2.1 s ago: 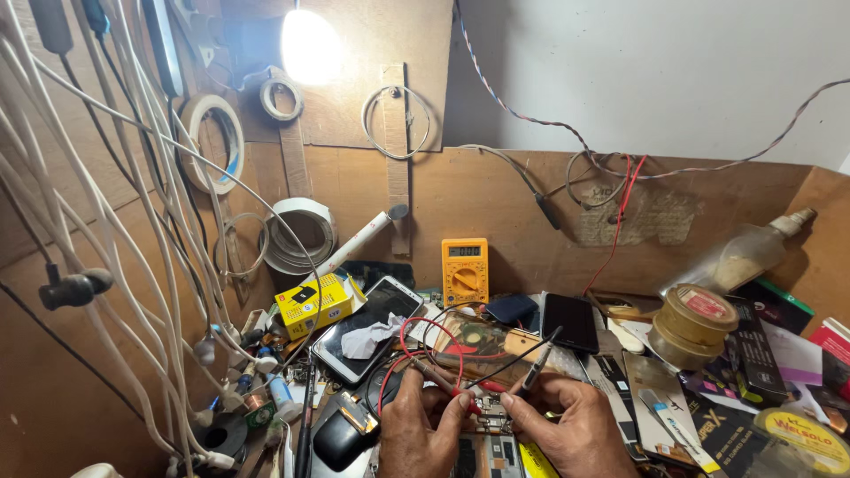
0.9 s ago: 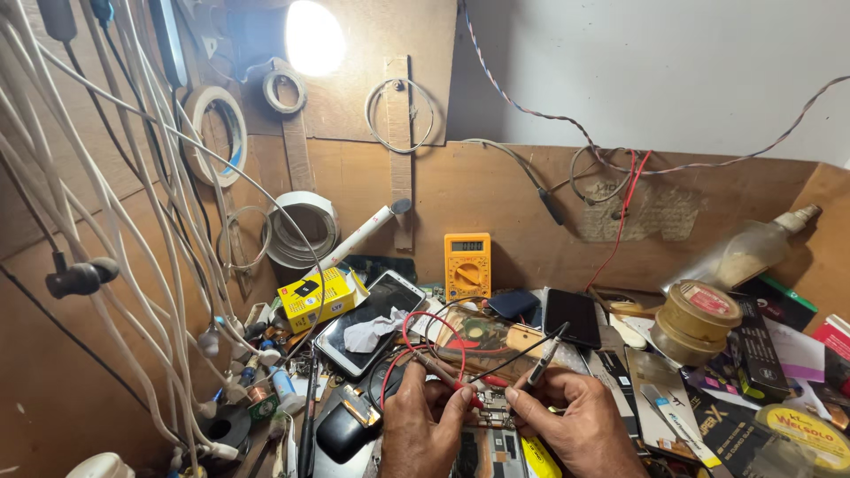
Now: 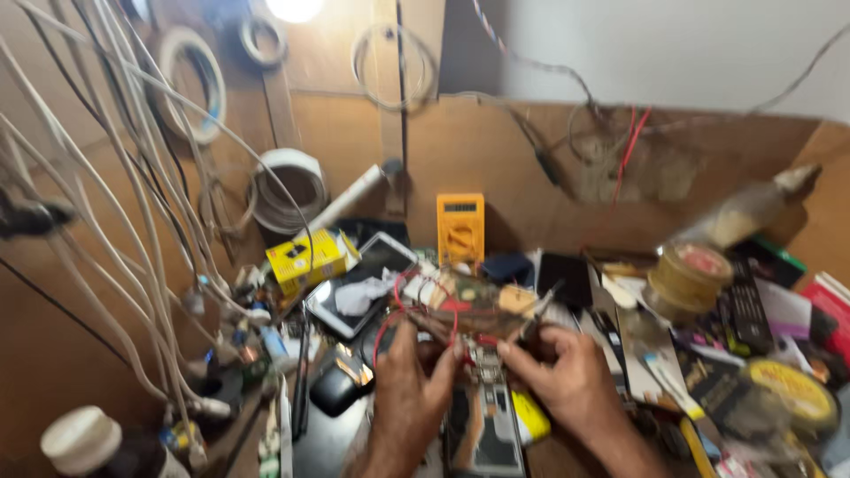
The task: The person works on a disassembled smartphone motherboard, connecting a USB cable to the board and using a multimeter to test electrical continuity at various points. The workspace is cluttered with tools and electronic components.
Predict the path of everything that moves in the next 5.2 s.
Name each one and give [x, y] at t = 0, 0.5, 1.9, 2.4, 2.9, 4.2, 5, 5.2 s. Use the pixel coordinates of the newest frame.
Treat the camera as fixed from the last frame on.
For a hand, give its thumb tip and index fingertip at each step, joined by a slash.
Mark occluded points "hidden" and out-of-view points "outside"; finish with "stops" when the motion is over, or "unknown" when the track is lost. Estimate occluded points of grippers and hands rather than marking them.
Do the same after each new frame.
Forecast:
red multimeter probe: [441, 335] [446, 341] [445, 342] [447, 341] [432, 330] [337, 316] stops
black multimeter probe: [531, 323] [534, 322] [535, 327] [539, 326] [443, 335] [372, 301] stops
disassembled smartphone: [483, 409] [483, 409] [483, 409] [483, 409] [483, 409] [487, 402] [477, 409] [444, 388]
left hand: [458, 351]/[447, 341] [461, 354]/[446, 341] [462, 352]/[449, 342] [463, 352]/[449, 343] [465, 341]/[457, 336] [520, 447]/[447, 365] [506, 447]/[441, 392] [480, 389]/[464, 368]
right hand: [507, 358]/[510, 356] [507, 355]/[507, 354] [508, 354]/[507, 357] [508, 355]/[508, 355] [478, 372]/[465, 348] [516, 332]/[519, 333] [524, 327]/[516, 329] [526, 373]/[522, 409]

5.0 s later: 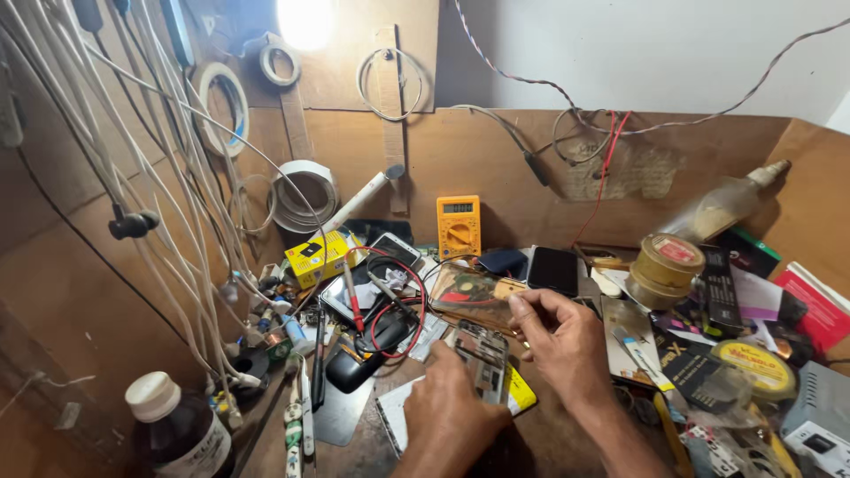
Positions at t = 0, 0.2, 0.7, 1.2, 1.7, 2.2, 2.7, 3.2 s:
disassembled smartphone: [475, 369] [446, 349] [445, 330] [455, 319] [421, 244] [387, 280] [441, 370] [474, 386]
white USB cable: [459, 427] [459, 427] [455, 446] [481, 437] [454, 439] [356, 454] [395, 318] [388, 331]
left hand: [503, 407]/[447, 362] [479, 355]/[466, 341] [461, 341]/[464, 334] [465, 355]/[460, 335] [437, 282]/[433, 258] [411, 326]/[403, 289] [432, 431]/[431, 358] [440, 413]/[434, 369]
right hand: [517, 304]/[511, 306] [519, 343]/[516, 374] [454, 395]/[448, 415] [472, 384]/[468, 406] [452, 376]/[450, 402] [411, 260]/[379, 276] [432, 264]/[427, 277] [501, 302]/[493, 308]

